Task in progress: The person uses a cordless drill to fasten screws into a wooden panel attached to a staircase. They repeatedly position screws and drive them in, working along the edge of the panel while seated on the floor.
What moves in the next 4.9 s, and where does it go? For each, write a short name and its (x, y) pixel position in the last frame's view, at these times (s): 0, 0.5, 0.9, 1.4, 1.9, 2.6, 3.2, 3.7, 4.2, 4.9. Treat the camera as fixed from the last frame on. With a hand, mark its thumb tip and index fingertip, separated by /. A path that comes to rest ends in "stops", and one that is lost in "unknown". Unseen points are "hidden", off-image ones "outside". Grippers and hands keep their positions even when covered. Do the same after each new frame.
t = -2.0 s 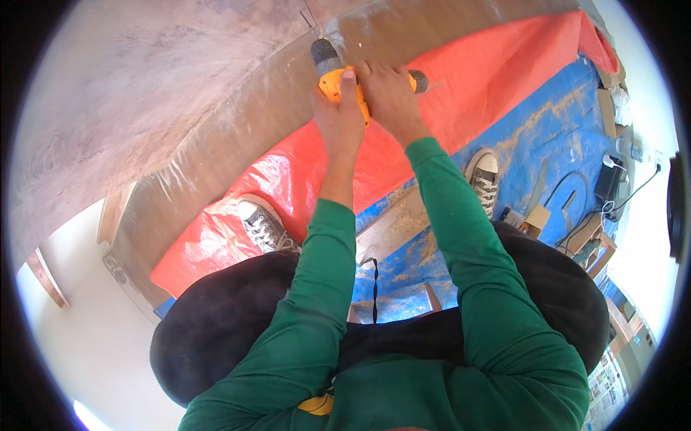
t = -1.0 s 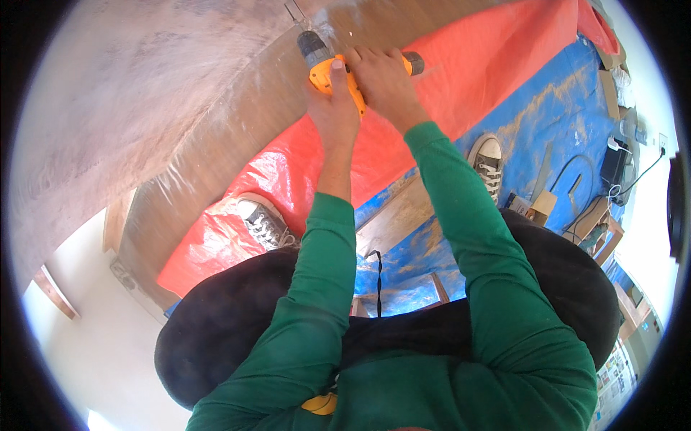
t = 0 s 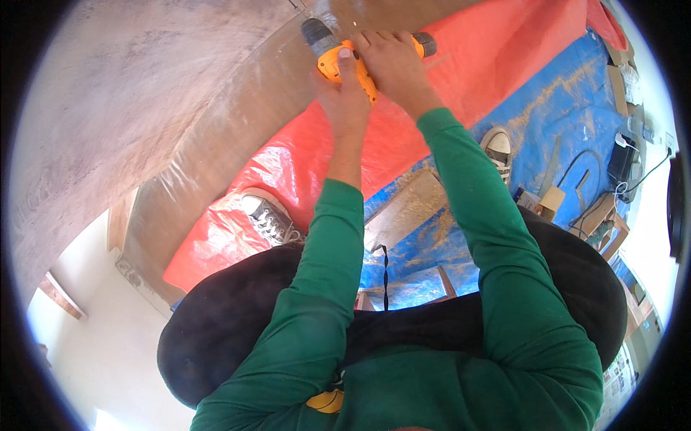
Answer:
yellow cordless drill: (338, 62) (336, 61) (334, 58) (330, 51) (328, 42) (345, 152) (349, 149) (346, 152) hidden hidden
left hand: (344, 49)/(338, 57) (343, 48)/(337, 57) (340, 45)/(336, 55) (335, 37)/(332, 48) (327, 27)/(329, 37) (358, 142)/(347, 139) (363, 152)/(347, 140) (371, 167)/(358, 154) (357, 164)/(352, 157) (347, 176)/(345, 164)
right hand: (365, 57)/(359, 44) (363, 56)/(359, 43) (361, 54)/(355, 39) (359, 48)/(354, 34) (353, 35)/(347, 23) (366, 143)/(364, 129) (527, 17)/outside (580, 259)/(581, 240) (535, 241)/(533, 232) (524, 201)/(525, 191)

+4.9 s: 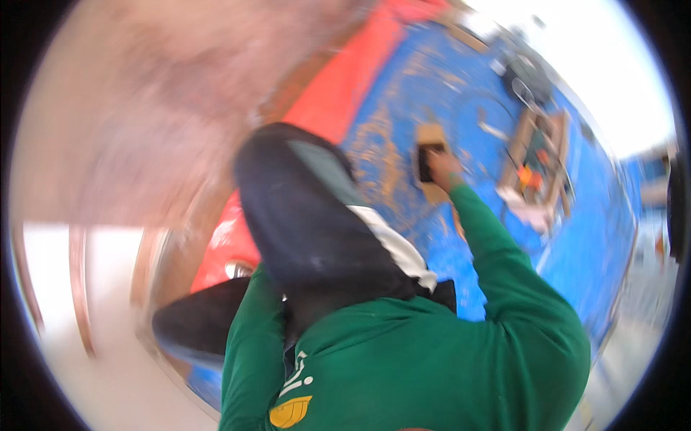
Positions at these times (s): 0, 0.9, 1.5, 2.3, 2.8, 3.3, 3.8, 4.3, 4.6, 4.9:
yellow cordless drill: hidden (288, 193) (288, 193) (288, 193) (288, 193) (288, 193) (259, 177) (218, 155) (187, 138) (136, 15)
black screw: hidden hidden hidden (148, 123) hidden hidden hidden hidden hidden (59, 113)
left hand: (287, 203)/(288, 201) (282, 203)/(284, 199) (269, 200)/(268, 196) (140, 117)/(158, 105) (258, 167)/(263, 166) (268, 174)/(271, 177) (273, 95)/(300, 83) (113, 263)/(113, 206) (67, 126)/(73, 108) (60, 110)/(66, 98)
right hand: (434, 166)/(430, 158) (443, 166)/(440, 160) (436, 161)/(437, 154) (157, 127)/(156, 108) (240, 162)/(229, 131) (305, 176)/(293, 162) (304, 190)/(299, 181) (287, 205)/(283, 188) (208, 153)/(200, 128) (124, 59)/(125, 41)

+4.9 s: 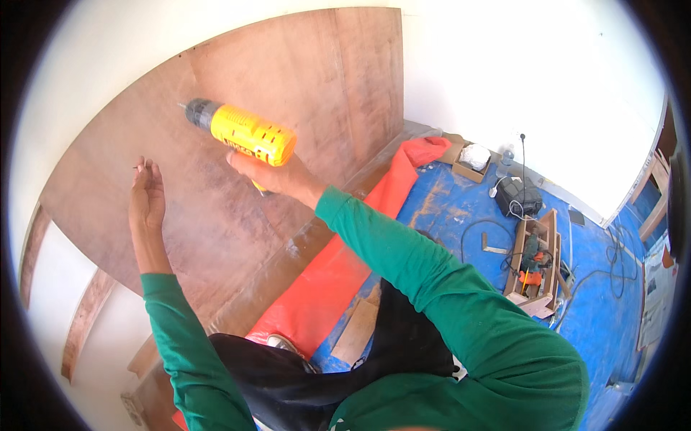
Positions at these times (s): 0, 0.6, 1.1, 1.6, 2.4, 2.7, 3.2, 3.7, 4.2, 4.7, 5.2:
yellow cordless drill: (248, 135) (271, 174) (267, 178) (265, 182) (264, 189) stops
black screw: (136, 167) (194, 167) (221, 165) (218, 167) (218, 168) (216, 166) (232, 170) stops
left hand: (139, 166)/(145, 158) (195, 166)/(201, 163) (216, 167)/(220, 163) (214, 167)/(219, 164) (215, 168)/(219, 164) (215, 167)/(220, 163) (230, 172)/(237, 168) (234, 171)/(241, 167) (234, 172)/(240, 168) (230, 169)/(236, 167) (229, 169)/(233, 167)
right hand: (236, 169)/(234, 151) (257, 195)/(254, 184) (254, 197)/(253, 191) (254, 203)/(252, 196) (254, 206)/(254, 200) (252, 207)/(253, 200) (256, 208)/(259, 202) stops

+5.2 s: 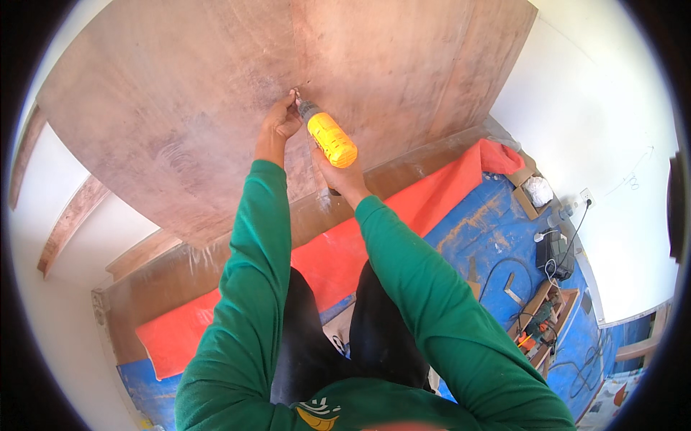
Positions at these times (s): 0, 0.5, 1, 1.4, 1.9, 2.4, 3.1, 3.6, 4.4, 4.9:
yellow cordless drill: (330, 138) (304, 166) (232, 228) (152, 259) (147, 249) (127, 229) (123, 240) (122, 239) (121, 245) (118, 239)
black screw: (296, 92) hidden hidden hidden hidden (92, 168) (59, 153) (57, 155) (54, 158) (52, 154)
left hand: (291, 90)/(296, 89) (273, 116)/(280, 115) (203, 174)/(210, 172) (126, 210)/(131, 206) (133, 205)/(137, 201) (93, 176)/(103, 166) (62, 166)/(78, 143) unknown
right hand: (314, 150)/(320, 146) (304, 181)/(311, 164) (247, 234)/(244, 213) (164, 260)/(161, 243) (159, 249)/(156, 233) (134, 233)/(131, 216) (128, 236)/(129, 216) (122, 241)/(126, 218) (120, 240)/(125, 220) (119, 234)/(123, 215)

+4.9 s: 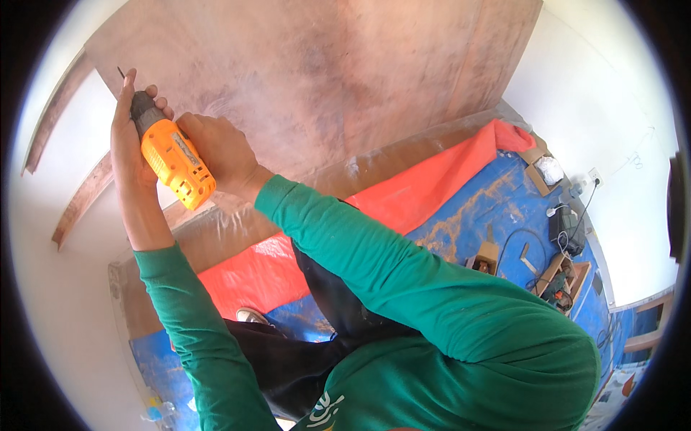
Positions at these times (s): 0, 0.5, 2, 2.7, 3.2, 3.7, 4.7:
yellow cordless drill: (175, 159) (180, 161) (106, 23) (93, 22) (87, 21) (80, 27) (101, 18)
black screw: (121, 72) (120, 72) (99, 37) (108, 25) (74, 59) (100, 29) (78, 56)
left hand: (132, 80)/(142, 70) (131, 79)/(139, 69) (96, 36)/(106, 18) (109, 25)/(115, 13) (93, 70)/(107, 53) (104, 30)/(96, 28) (103, 34)/(101, 33)
right hand: (176, 155)/(185, 136) (176, 154)/(184, 139) (105, 46)/(114, 28) (99, 39)/(108, 27) (96, 36)/(104, 28) (90, 41)/(98, 33) (104, 37)/(115, 25)

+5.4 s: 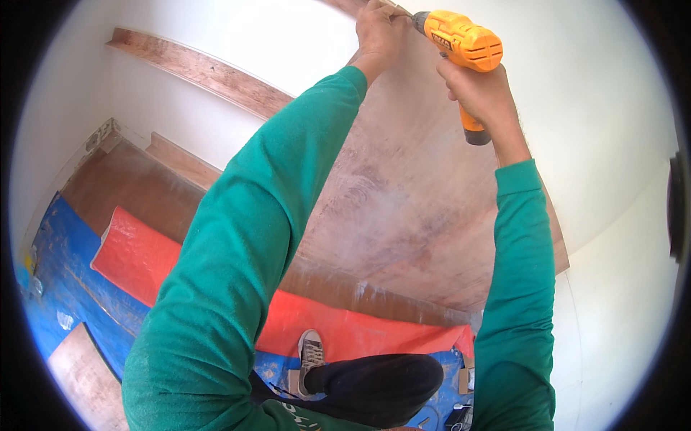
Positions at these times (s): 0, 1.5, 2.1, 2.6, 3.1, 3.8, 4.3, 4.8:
left hand: (400, 19)/(400, 14) (455, 115)/(427, 69) (451, 103)/(423, 65) (451, 107)/(427, 71) (450, 102)/(426, 65) (449, 97)/(428, 63) (435, 93)/(426, 69) (334, 111)/(318, 90)
right hand: (446, 66)/(444, 62) (439, 64)/(444, 63) (438, 62)/(442, 59) (440, 68)/(444, 62) (440, 63)/(443, 60) (440, 58)/(444, 57) (442, 55)/(442, 48) (444, 54)/(446, 48)

